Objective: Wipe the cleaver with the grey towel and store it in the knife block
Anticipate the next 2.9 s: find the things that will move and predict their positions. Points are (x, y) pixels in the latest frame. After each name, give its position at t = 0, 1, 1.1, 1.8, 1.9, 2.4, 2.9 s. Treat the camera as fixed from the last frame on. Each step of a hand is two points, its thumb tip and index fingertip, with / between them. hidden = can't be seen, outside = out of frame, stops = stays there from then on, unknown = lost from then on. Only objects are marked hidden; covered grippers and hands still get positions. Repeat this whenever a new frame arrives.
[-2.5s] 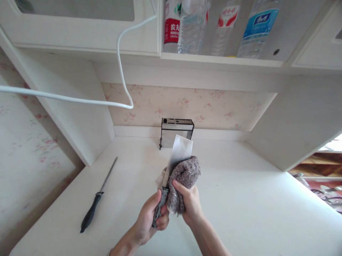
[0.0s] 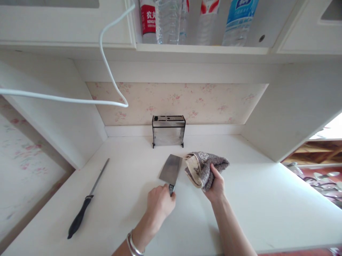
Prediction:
steel cleaver with dark handle: (171, 175) (180, 181) stops
grey patterned towel: (205, 169) (176, 180) (164, 179) (53, 188) (38, 194) (33, 194) (110, 166)
honing steel with black handle: (89, 198) (89, 198) (89, 198) (86, 212) (85, 214) (114, 182) (130, 182)
left hand: (172, 192)/(169, 193) (148, 177)/(160, 176) (145, 176)/(155, 178) (62, 192)/(60, 183) (51, 194)/(50, 186) (49, 192)/(48, 185) (111, 178)/(113, 170)

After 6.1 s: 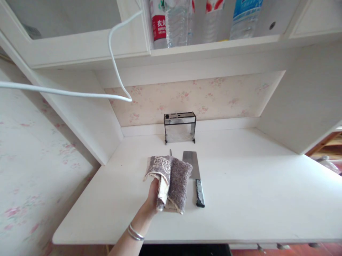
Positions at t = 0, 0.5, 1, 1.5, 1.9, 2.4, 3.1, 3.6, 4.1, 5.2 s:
steel cleaver with dark handle: (196, 174) (196, 174) (196, 174) (196, 174) (196, 174) (196, 174) (194, 171) (215, 149) (203, 131) (187, 104)
grey patterned towel: (170, 181) (184, 186) (201, 193) (218, 192) (243, 176) (237, 182) stops
honing steel with black handle: (170, 152) (170, 152) (170, 152) (170, 152) (170, 152) (170, 152) (174, 178) stops

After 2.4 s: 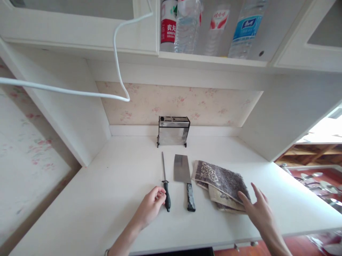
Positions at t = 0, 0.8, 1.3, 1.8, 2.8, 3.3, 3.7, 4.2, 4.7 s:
steel cleaver with dark handle: (184, 177) (185, 174) (205, 154) (196, 134) (182, 108) (185, 112) stops
honing steel with black handle: (165, 182) (165, 181) (165, 182) (165, 182) (166, 181) (166, 180) (167, 170) (169, 155) (178, 99)
left hand: (167, 194)/(167, 194) (170, 194)/(172, 198) (171, 205)/(173, 200) (171, 207)/(173, 200) (170, 205)/(174, 200) (169, 198)/(174, 196) unknown
right hand: (238, 190)/(247, 183) (187, 208)/(186, 195) (210, 154)/(215, 154) unknown

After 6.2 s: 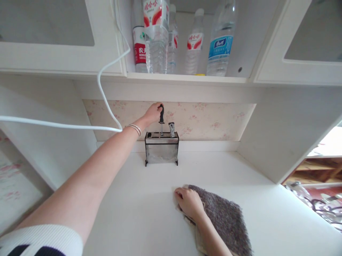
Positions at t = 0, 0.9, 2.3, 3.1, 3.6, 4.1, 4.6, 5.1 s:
grey patterned towel: (222, 219) (222, 219) (222, 219) (222, 219) (222, 219) (217, 233) (198, 221) (237, 206)
honing steel with black handle: (161, 122) (162, 131) (210, 134) stops
black and steel knife block: (162, 149) (162, 149) (163, 151) (203, 152) (205, 154) stops
left hand: (161, 109)/(165, 108) (162, 123)/(161, 120) (151, 155)/(151, 144) (192, 165)/(190, 146) (190, 169)/(190, 158) (189, 213)/(191, 203) (180, 215)/(180, 200) (175, 215)/(177, 210)
right hand: (178, 193)/(175, 195) (177, 192)/(175, 195) (176, 142)/(175, 141) (220, 147)/(219, 143) unknown

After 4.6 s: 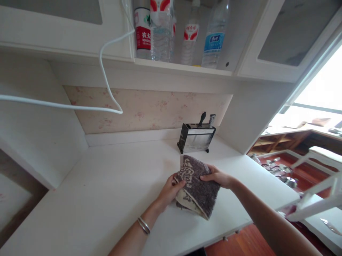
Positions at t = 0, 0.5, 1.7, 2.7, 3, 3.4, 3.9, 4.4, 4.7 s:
grey patterned towel: (197, 185) (219, 172) (233, 177) (221, 175) stops
left hand: (185, 182)/(181, 174) (179, 184)/(179, 181) (167, 186)/(169, 187) (150, 192)/(151, 189) (150, 191)/(151, 189) (150, 191)/(151, 189) (150, 191)/(151, 188) stops
right hand: (202, 179)/(196, 170) (225, 163)/(228, 160) (213, 175)/(214, 170) (158, 183)/(158, 183) stops

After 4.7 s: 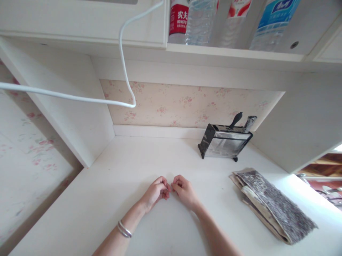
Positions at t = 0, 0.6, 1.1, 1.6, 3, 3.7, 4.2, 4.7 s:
black and steel knife block: (225, 142) (225, 142) (225, 142) (225, 142) (225, 142) (227, 141) (210, 135) (179, 137)
left hand: (167, 189)/(166, 186) (166, 189)/(165, 186) (164, 190)/(165, 186) (163, 191)/(163, 186) (177, 177)/(180, 177) (229, 141)/(213, 129) unknown
right hand: (173, 185)/(173, 185) (173, 185)/(174, 185) (173, 185)/(174, 187) (175, 183)/(177, 184) (222, 161)/(221, 160) (249, 133)/(248, 133) (231, 131)/(230, 125) (200, 136)/(197, 128)

